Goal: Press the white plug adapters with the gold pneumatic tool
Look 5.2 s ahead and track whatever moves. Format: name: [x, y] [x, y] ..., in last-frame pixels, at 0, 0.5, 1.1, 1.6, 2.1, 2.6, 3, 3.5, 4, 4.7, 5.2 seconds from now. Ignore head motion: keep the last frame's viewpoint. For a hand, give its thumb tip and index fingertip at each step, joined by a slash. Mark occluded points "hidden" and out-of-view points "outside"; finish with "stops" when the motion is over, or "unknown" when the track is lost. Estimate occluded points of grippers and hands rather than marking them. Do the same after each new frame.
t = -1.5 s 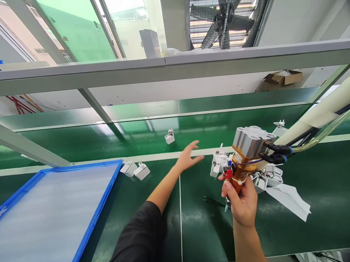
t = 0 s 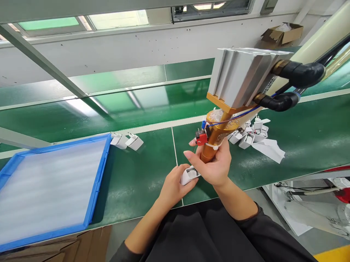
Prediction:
gold pneumatic tool: [225, 113] [228, 113] [227, 110] [233, 109] [240, 106] [243, 109] [242, 114] [243, 115] [242, 117] [241, 120] [244, 124]
white plug adapter: [189, 175] [192, 176] [194, 178] [196, 179] [184, 175] [183, 167] [183, 166] [183, 168] [155, 149] [131, 145] [133, 126]
white plug adapter: [135, 143] [135, 143] [135, 143] [135, 143] [135, 143] [135, 143] [135, 143] [135, 143] [135, 143] [125, 140] [125, 128]
white plug adapter: [120, 141] [120, 141] [120, 141] [120, 141] [120, 141] [120, 141] [120, 141] [120, 141] [120, 141] [114, 137] [115, 129]
left hand: [194, 179]/[192, 171] [196, 181]/[195, 172] [203, 179]/[199, 170] [208, 179]/[202, 168] [191, 177]/[187, 172] [189, 167]/[188, 161] [183, 170]/[186, 156] [187, 169]/[185, 163] [162, 150]/[157, 147] [137, 141]/[118, 132] [111, 115]/[122, 116]
right hand: [184, 155]/[201, 144] [191, 154]/[202, 138] [182, 155]/[199, 144] [186, 156]/[200, 144] [203, 143]/[214, 132] [208, 142]/[218, 135] [210, 142]/[219, 142] [212, 143]/[220, 140] [214, 142]/[223, 142] [216, 141]/[223, 142] [221, 145]/[228, 144]

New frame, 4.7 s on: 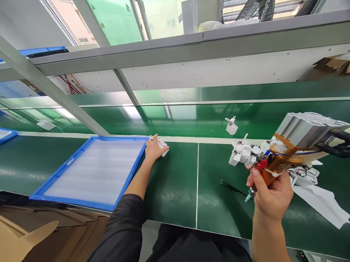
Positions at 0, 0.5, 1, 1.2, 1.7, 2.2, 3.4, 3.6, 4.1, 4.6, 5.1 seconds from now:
gold pneumatic tool: [284, 153] [288, 158] [293, 169] [297, 174] [296, 162] [285, 152] [278, 145] [277, 143] [281, 141] [290, 139] [293, 143]
white plug adapter: [164, 149] [174, 129] [174, 114] [146, 134] stops
white plug adapter: [160, 143] [166, 131] [151, 132] [142, 132] stops
white plug adapter: [153, 139] [159, 130] [146, 131] [139, 132] stops
white plug adapter: [232, 127] [232, 127] [232, 127] [232, 127] [216, 145] [207, 187] [217, 199] [218, 200] [222, 203] [210, 197] [210, 185]
left hand: [168, 147]/[156, 135] [158, 122]/[163, 124] [173, 114]/[165, 110] [203, 127]/[190, 112] [211, 158]/[214, 137] [206, 198]/[205, 182] [216, 206]/[218, 193] [220, 208]/[220, 195] [229, 211]/[227, 196] [213, 198]/[212, 192] [214, 185]/[214, 179]
right hand: [250, 168]/[258, 171] [255, 173]/[263, 176] [257, 178]/[261, 175] [256, 182]/[260, 179] [262, 177]/[263, 175] [245, 177]/[250, 173] [218, 176]/[236, 175] [215, 175]/[235, 172] [219, 175]/[231, 170] [236, 171]/[247, 162] [240, 170]/[255, 162]

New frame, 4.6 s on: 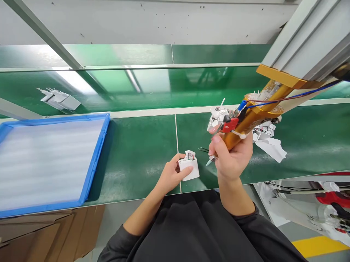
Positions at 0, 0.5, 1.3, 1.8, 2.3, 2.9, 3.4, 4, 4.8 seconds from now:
gold pneumatic tool: [273, 91] [272, 97] [269, 105] [269, 111] [271, 112] [272, 118] [273, 120] [247, 97] [245, 102]
white plug adapter: [212, 126] [212, 126] [212, 126] [212, 126] [212, 126] [212, 126] [191, 138] [190, 165] [193, 166]
white plug adapter: [189, 167] [187, 156] [188, 160] [187, 160] [168, 143] [125, 127] stops
left hand: [192, 167]/[190, 161] [192, 155]/[191, 149] [191, 159]/[189, 153] [190, 160]/[189, 154] [169, 144]/[165, 136] [193, 131]/[180, 110] [186, 146]/[192, 127] [193, 169]/[191, 159] [197, 171]/[196, 162]
right hand: [215, 137]/[225, 127] [218, 136]/[233, 125] [222, 137]/[233, 137] [226, 139]/[235, 136] [231, 139]/[239, 138] [240, 140]/[245, 137] [238, 143]/[244, 138] [196, 141]/[212, 133] [199, 141]/[212, 137]

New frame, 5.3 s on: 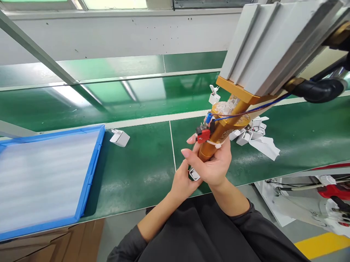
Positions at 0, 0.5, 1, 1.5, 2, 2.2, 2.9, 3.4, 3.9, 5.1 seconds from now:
gold pneumatic tool: [234, 103] [237, 98] [252, 99] [252, 97] [254, 102] [253, 101] [253, 105] [250, 110] [247, 116] [248, 110]
white plug adapter: [195, 173] [196, 173] [184, 177] [180, 170] [177, 164] [177, 164] [180, 169] [171, 163] [120, 138] [120, 136]
white plug adapter: [214, 97] [214, 97] [214, 97] [214, 97] [214, 97] [214, 97] [214, 97] [214, 97] [214, 97] [180, 164]
left hand: [203, 173]/[200, 161] [204, 174]/[200, 163] [190, 180]/[186, 174] [185, 175]/[182, 167] [182, 164]/[181, 159] [177, 168]/[180, 158] [186, 173]/[181, 167] [174, 164]/[171, 155] [127, 138]/[119, 132] [177, 179]/[186, 158]
right hand: [181, 152]/[201, 137] [191, 151]/[201, 139] [204, 140]/[218, 128] [206, 138]/[221, 130] [209, 137]/[223, 127] [213, 135]/[224, 129] [219, 133]/[230, 125] [220, 134]/[229, 130] [220, 135]/[226, 135] [219, 139]/[225, 134]

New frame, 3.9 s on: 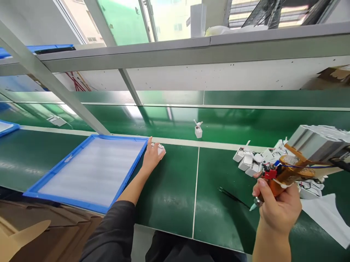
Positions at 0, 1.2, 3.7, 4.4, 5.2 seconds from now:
gold pneumatic tool: [295, 166] [297, 160] [286, 152] [300, 154] [309, 159]
white plug adapter: [199, 131] [208, 196] hidden [219, 196] [218, 196]
left hand: [163, 150]/[160, 144] [198, 209]/[211, 188] unknown
right hand: [257, 177]/[265, 179] [255, 182]/[263, 178] [226, 189]/[239, 174] [249, 186]/[257, 171] [253, 184]/[264, 177]

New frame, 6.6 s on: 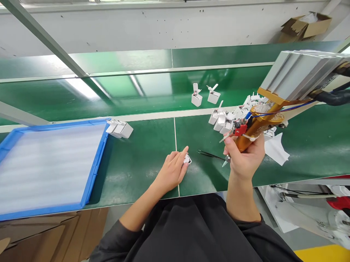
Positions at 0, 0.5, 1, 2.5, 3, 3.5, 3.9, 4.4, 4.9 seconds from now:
gold pneumatic tool: [271, 109] [273, 112] [262, 117] hidden [259, 126] [258, 126] [265, 121] [266, 117] [253, 114]
white plug adapter: [187, 159] [188, 161] [128, 132] [100, 86] stops
white plug adapter: [196, 98] [196, 98] [196, 98] [196, 98] [192, 108] [203, 121] stops
white plug adapter: [214, 96] [214, 96] [214, 96] [214, 96] [214, 96] [160, 92] [183, 142] [186, 160] [187, 165]
left hand: [187, 164]/[191, 148] [190, 164]/[187, 155] [140, 132]/[133, 128] [148, 101]/[127, 86] [195, 126]/[193, 105] [170, 102]/[152, 88] [182, 159]/[180, 128] [195, 166]/[184, 145] [192, 172]/[187, 162]

